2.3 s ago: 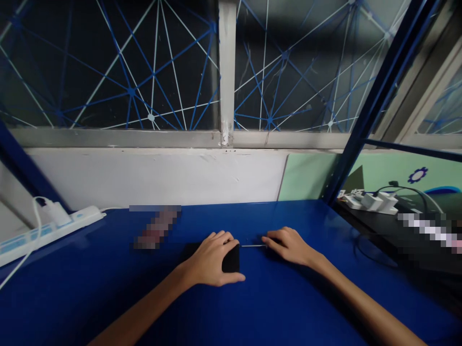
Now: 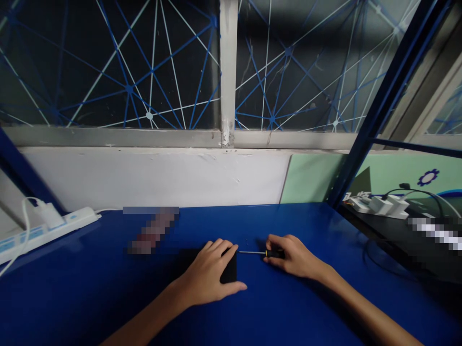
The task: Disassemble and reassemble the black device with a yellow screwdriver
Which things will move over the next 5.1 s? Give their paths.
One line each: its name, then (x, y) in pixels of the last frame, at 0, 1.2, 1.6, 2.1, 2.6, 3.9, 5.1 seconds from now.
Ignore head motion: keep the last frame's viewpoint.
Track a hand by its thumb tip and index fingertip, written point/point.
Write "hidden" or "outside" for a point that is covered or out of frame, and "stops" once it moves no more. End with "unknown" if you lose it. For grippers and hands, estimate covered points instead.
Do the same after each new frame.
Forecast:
yellow and black screwdriver: (269, 254) (269, 249) (270, 252) (272, 248) (277, 239) (270, 268) (270, 264)
left hand: (246, 290)/(242, 249) (242, 292)/(247, 266) (242, 292)/(247, 266) (242, 290)/(248, 253) (243, 289)/(247, 248) stops
right hand: (266, 260)/(269, 253) (266, 254)/(271, 252) (268, 260)/(273, 251) (270, 257)/(276, 249) (273, 245)/(281, 242) (267, 273)/(282, 279) (266, 273)/(270, 268)

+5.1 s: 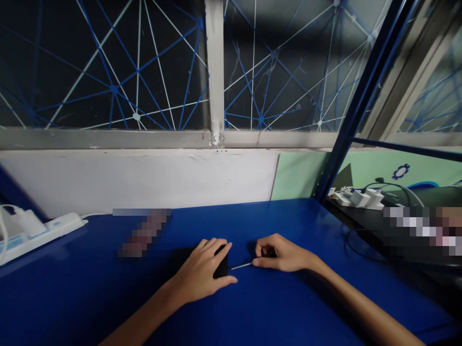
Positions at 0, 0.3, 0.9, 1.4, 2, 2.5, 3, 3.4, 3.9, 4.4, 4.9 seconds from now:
yellow and black screwdriver: (260, 259) (261, 258) (260, 253) (260, 258) (261, 258) (262, 254) (260, 257) (260, 256) (260, 255) (262, 249) (262, 247)
left hand: (236, 281)/(236, 246) (236, 282)/(236, 247) (234, 275)/(235, 243) (226, 272)/(236, 260) (224, 272)/(231, 269) (225, 271)/(232, 269) (225, 271)/(232, 268) (226, 272)/(231, 269) (229, 274)/(232, 267) (231, 283)/(238, 265) (234, 289)/(241, 257)
right hand: (255, 266)/(260, 262) (259, 264)/(264, 265) (256, 256)/(261, 262) (259, 269)/(258, 261) (260, 270)/(260, 260) (259, 257)/(263, 262) (258, 270)/(259, 259) (259, 269)/(261, 257) (258, 268)/(261, 255) (259, 260)/(262, 252) (259, 257)/(263, 251)

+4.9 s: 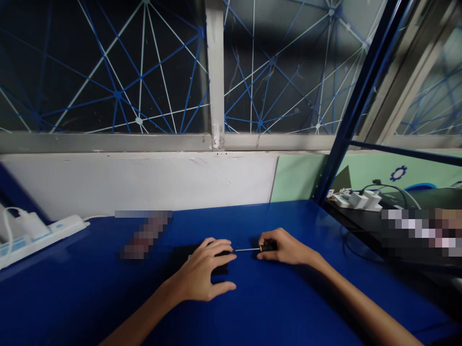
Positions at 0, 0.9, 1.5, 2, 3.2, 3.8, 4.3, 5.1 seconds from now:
yellow and black screwdriver: (262, 248) (265, 245) (268, 240) (269, 238) (271, 236) (270, 231) (263, 229) (263, 230)
black device casing: (201, 261) (201, 261) (202, 259) (201, 257) (215, 242) (211, 247) (212, 251) (217, 248)
left hand: (235, 290)/(241, 259) (236, 290)/(241, 256) (233, 272)/(234, 243) (229, 270)/(227, 239) (242, 256)/(241, 229) (216, 264)/(219, 234) (209, 261)/(213, 242) (217, 259)/(220, 239)
right hand: (259, 258)/(263, 253) (261, 254)/(265, 250) (264, 247)/(268, 244) (265, 246)/(270, 244) (266, 243)/(270, 241) (269, 231)/(268, 231) (267, 234)/(264, 227) (257, 235)/(259, 225)

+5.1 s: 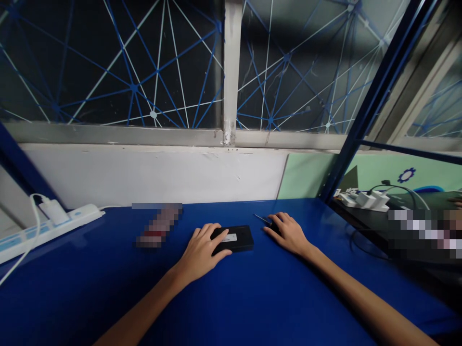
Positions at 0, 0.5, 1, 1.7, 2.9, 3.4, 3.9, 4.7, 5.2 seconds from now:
yellow and black screwdriver: (272, 224) (275, 225) (278, 227) (278, 227) (278, 227) (278, 227) (278, 227) (276, 226) (273, 209)
black panel with green circuit board: hidden hidden hidden hidden (228, 267) (229, 254) (235, 264) stops
left hand: (228, 249)/(231, 231) (227, 250)/(229, 232) (227, 251)/(227, 235) (221, 247)/(217, 236) (218, 243)/(219, 235) (220, 266)/(224, 252) (224, 251)/(227, 250) (224, 250)/(222, 255) (222, 241)/(222, 242)
right hand: (266, 228)/(268, 220) (256, 230)/(256, 216) (249, 259)/(242, 234) (249, 255)/(242, 239) (250, 293)/(245, 259) (249, 261)/(245, 253) (253, 249)/(251, 247) (274, 226)/(279, 220) (273, 213)/(276, 209)

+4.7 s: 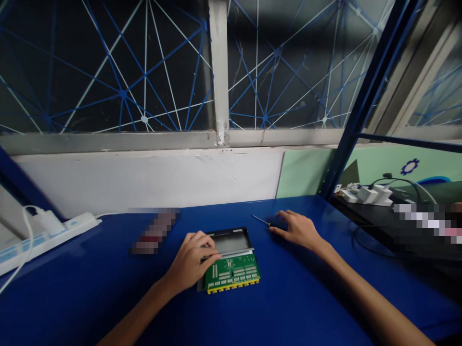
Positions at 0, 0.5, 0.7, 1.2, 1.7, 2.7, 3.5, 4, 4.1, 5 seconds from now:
yellow and black screwdriver: (274, 227) (269, 210) (261, 205) (254, 219) (249, 222) (245, 225) (246, 223) (250, 226) stops
left hand: (220, 255)/(218, 260) (217, 245)/(218, 246) (226, 236)/(228, 229) (251, 240)/(254, 244) (248, 244)/(252, 247) (249, 243)/(251, 247) (248, 245)/(252, 247) stops
right hand: (272, 227)/(277, 221) (270, 214)/(273, 210) (257, 206)/(263, 205) (248, 214)/(254, 216) (243, 220)/(252, 223) (238, 233)/(246, 230) (241, 232)/(242, 228) (237, 236)/(238, 228) stops

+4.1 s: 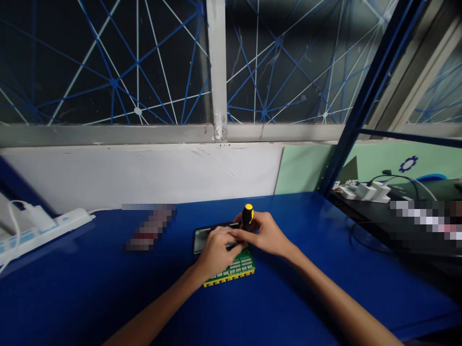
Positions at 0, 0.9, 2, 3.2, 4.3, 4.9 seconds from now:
right hand: (234, 233)/(234, 225) (234, 230)/(235, 225) (234, 230)/(234, 225) (235, 232)/(234, 227) (235, 232)/(236, 235) (236, 229)/(238, 231)

